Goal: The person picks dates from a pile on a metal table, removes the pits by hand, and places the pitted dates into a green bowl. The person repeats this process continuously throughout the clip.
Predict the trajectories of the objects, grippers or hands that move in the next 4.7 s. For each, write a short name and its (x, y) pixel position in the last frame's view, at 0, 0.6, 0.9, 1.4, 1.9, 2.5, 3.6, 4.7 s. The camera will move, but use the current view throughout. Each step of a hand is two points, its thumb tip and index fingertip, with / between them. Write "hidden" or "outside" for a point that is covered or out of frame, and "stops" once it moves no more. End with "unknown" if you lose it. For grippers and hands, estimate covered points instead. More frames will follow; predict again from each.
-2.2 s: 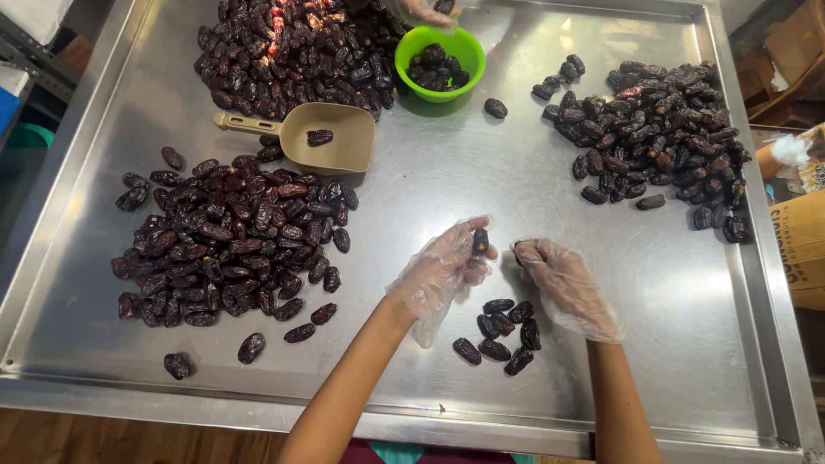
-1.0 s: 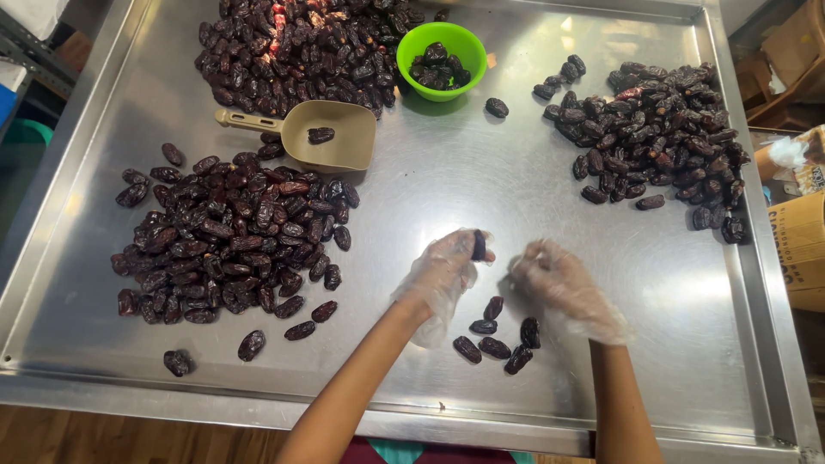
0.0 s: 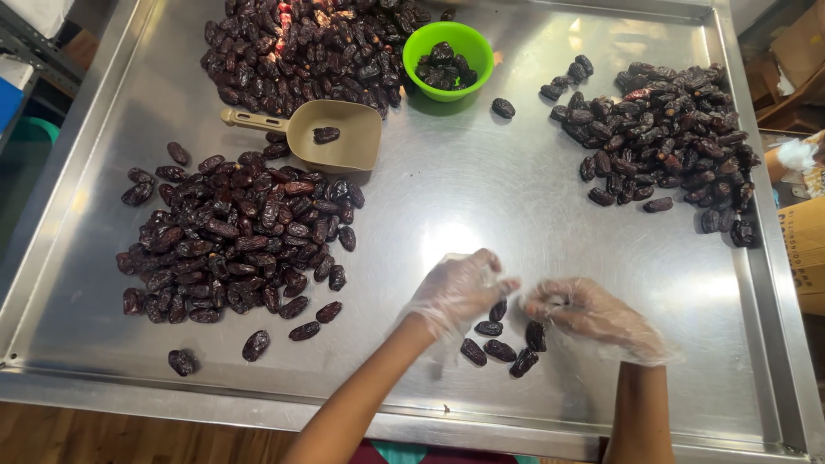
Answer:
dark date: (498, 311) (502, 257) (513, 255) (513, 256) (501, 263) hidden (320, 145) (320, 145)
dark date: (535, 336) (524, 280) (559, 261) (539, 263) (536, 264) hidden hidden hidden
dark date: (489, 329) (489, 329) (489, 329) (489, 329) (489, 329) (489, 329) (483, 270) hidden
dark date: (500, 351) (500, 351) (500, 351) (500, 351) (500, 351) (500, 351) (530, 281) hidden
dark date: (523, 363) (523, 363) (523, 363) (523, 363) (523, 363) (523, 363) (523, 363) (534, 254)
left hand: (516, 272)/(500, 283) (507, 268)/(510, 250) (512, 262)/(516, 241) (503, 268)/(514, 249) (493, 264)/(500, 252) (361, 147)/(348, 134) (463, 264)/(476, 263) (469, 384)/(470, 360)
right hand: (527, 312)/(534, 322) (519, 294)/(519, 268) (549, 276)/(553, 240) (555, 260)/(526, 255) (555, 257)/(524, 259) (553, 254)/(530, 254) (520, 306)/(536, 290) (534, 286)/(535, 249)

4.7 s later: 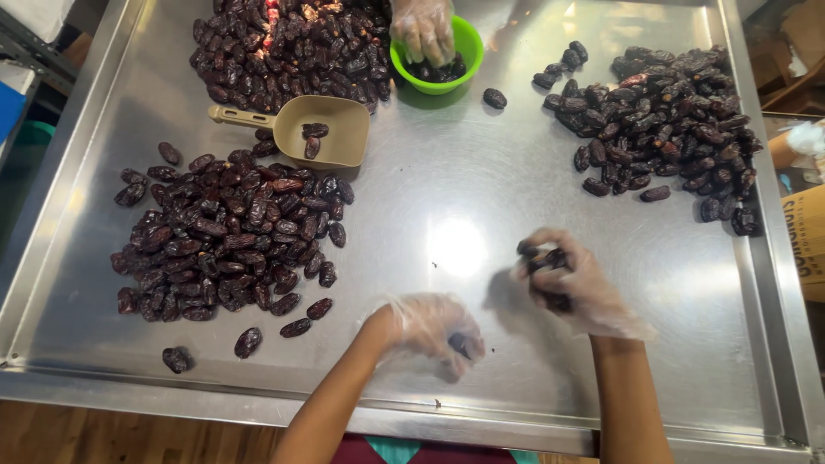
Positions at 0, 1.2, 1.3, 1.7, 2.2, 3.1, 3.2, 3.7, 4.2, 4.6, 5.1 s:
dark date: (460, 344) (463, 239) (461, 242) hidden hidden hidden hidden hidden hidden hidden hidden
dark date: (530, 249) (548, 273) (544, 276) hidden hidden hidden hidden hidden hidden hidden hidden
handful of dates: (549, 276) (561, 294) (558, 294) (539, 284) (468, 305) hidden hidden hidden hidden hidden hidden
bunch of dates: hidden hidden hidden hidden hidden hidden hidden (655, 99) (563, 205) (525, 280) (525, 280)
left hand: (468, 381)/(470, 356) (460, 229)/(458, 235) (460, 227)/(459, 233) (470, 255)/(481, 248) (468, 244)/(490, 263) (101, 260)/(106, 208) (159, 249)/(113, 219) (243, 178)/(254, 180) (310, 189)/(304, 195) (453, 234)/(461, 216) (530, 257)/(522, 255)
right hand: (534, 280)/(534, 243) (562, 273)/(555, 259) (563, 270)/(548, 259) (545, 302)/(538, 267) (478, 321)/(472, 283) (707, 214)/(679, 219) (710, 211)/(696, 211) (606, 148)/(612, 100) (534, 209)/(546, 192) (662, 290)/(651, 221) (575, 207)/(567, 178)

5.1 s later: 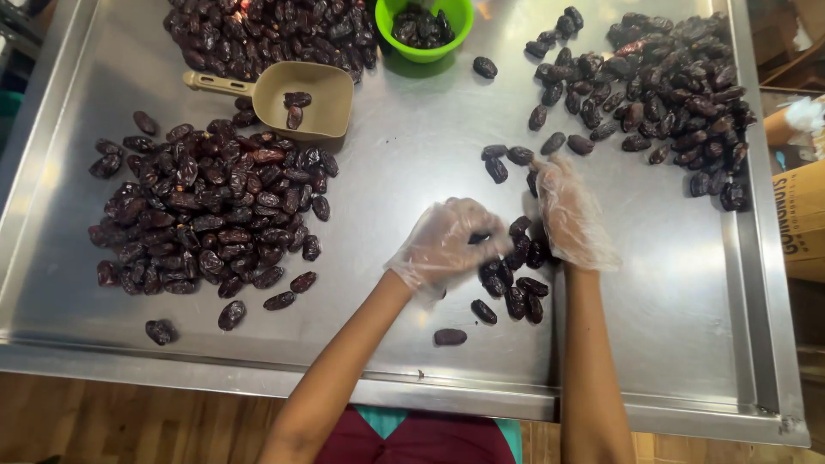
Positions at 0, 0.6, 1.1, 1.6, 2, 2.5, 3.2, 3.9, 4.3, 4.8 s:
handful of dates: hidden hidden hidden hidden (530, 235) (541, 230) (526, 266) (558, 240) (557, 242) (528, 238)
dark date: hidden hidden hidden hidden hidden hidden (478, 212) (462, 226) (461, 231) (484, 230)
left hand: (510, 237)/(503, 236) (473, 211)/(483, 242) (476, 234)/(492, 229) (435, 200)/(443, 225) (483, 251)/(476, 230) (503, 235)/(499, 219) (467, 192)/(492, 211) (462, 206)/(452, 193) (465, 240)/(462, 222) (490, 229)/(484, 226)
right hand: (558, 186)/(549, 157) (579, 204)/(575, 207) (525, 285)/(529, 277) (526, 221)/(526, 216) (501, 248)/(510, 234) (522, 235)/(531, 217) (504, 296)/(511, 263) (560, 215)/(542, 209) (554, 227)/(544, 212) (488, 232)/(487, 224)

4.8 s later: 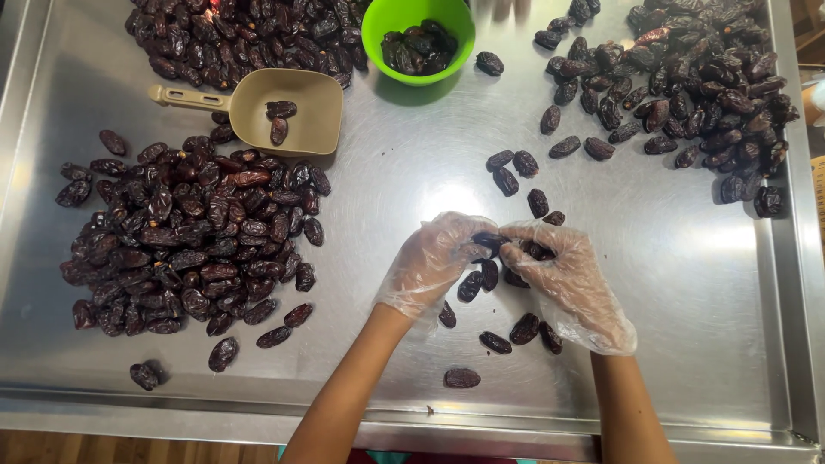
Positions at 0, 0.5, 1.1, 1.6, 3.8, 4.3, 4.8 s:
handful of dates: (539, 251) (547, 251) (550, 254) (552, 256) (555, 254) (555, 262) (550, 264)
dark date: (489, 241) (499, 249) (496, 246) (494, 271) hidden hidden hidden
left hand: (495, 240)/(489, 235) (478, 236)/(495, 232) (506, 263)/(508, 232) (501, 245)/(524, 250) (511, 250)/(518, 231) (486, 226)/(486, 213) (482, 295)/(477, 266)
right hand: (493, 245)/(492, 233) (511, 246)/(510, 251) (507, 249)/(489, 246) (561, 228)/(531, 241) (519, 268)/(538, 252) (522, 281)/(529, 265) (551, 275)/(540, 248)

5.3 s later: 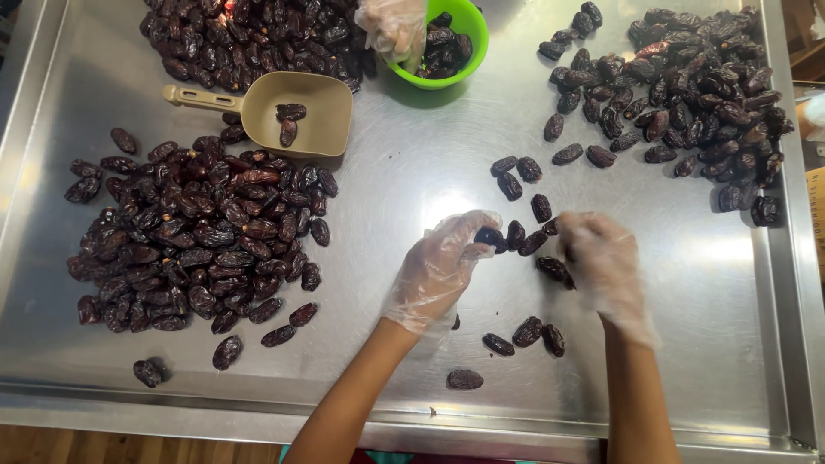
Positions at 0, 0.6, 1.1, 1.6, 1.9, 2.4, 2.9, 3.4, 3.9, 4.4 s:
handful of dates: (556, 264) (560, 255) (600, 247) (557, 267) (579, 264) (592, 264) (637, 252) (585, 248) (611, 246) (609, 248)
dark date: (489, 237) (476, 216) (457, 222) hidden hidden hidden hidden hidden hidden hidden
dark date: (497, 245) (497, 245) (497, 245) (506, 246) (510, 247) (516, 240) (471, 247) hidden hidden hidden
dark date: (453, 317) (453, 317) (453, 317) (453, 317) (453, 317) (453, 317) (453, 317) (455, 316) (490, 249) (497, 234)
dark date: hidden hidden hidden hidden hidden hidden hidden (549, 235) (570, 231) (565, 233)
left hand: (494, 246)/(495, 225) (473, 221)/(477, 197) (449, 198)/(467, 213) (505, 253)/(506, 227) (509, 258)/(514, 237) (498, 260)/(525, 222) (476, 237)/(483, 226) (458, 334)/(453, 312) (506, 261)/(502, 237) (500, 253)/(510, 228)
right hand: (553, 229)/(562, 229) (559, 228)/(544, 222) (612, 206)/(585, 221) (530, 285)/(538, 258) (573, 232)/(557, 246) (601, 229)/(577, 248) (584, 247)/(596, 254) (538, 257)/(548, 232) (552, 231)/(574, 223) (551, 237)/(576, 220)

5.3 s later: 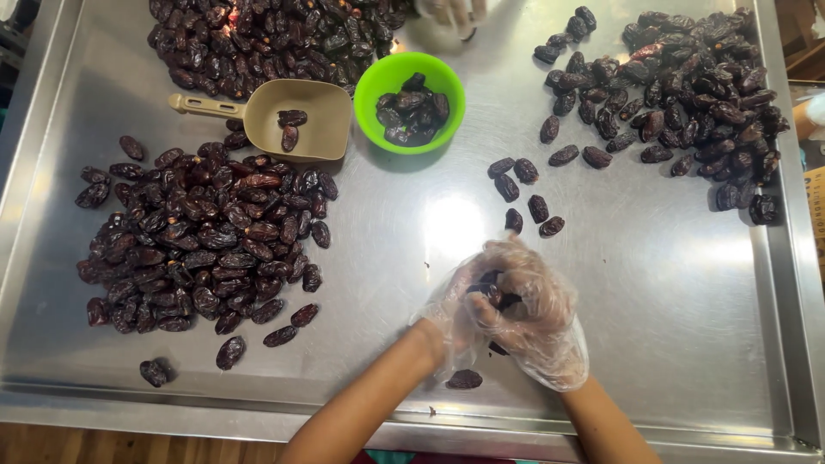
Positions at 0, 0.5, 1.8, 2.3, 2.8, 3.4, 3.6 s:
handful of dates: (494, 290) (433, 235) hidden hidden hidden hidden hidden
dark date: (554, 248) (550, 254) (531, 229) (497, 247) (513, 254) (511, 307) (512, 299)
left hand: (507, 271)/(521, 266) (418, 203)/(434, 205) (530, 256)/(521, 229) (511, 252)/(504, 243) (499, 259)/(502, 271) (489, 293)/(492, 297) (489, 300)/(490, 307)
right hand: (463, 292)/(495, 294) (537, 253)/(554, 247) (521, 240)/(534, 221) (494, 250)/(500, 234) (502, 252)/(502, 248) (521, 281)/(511, 281) (544, 287)/(513, 275)

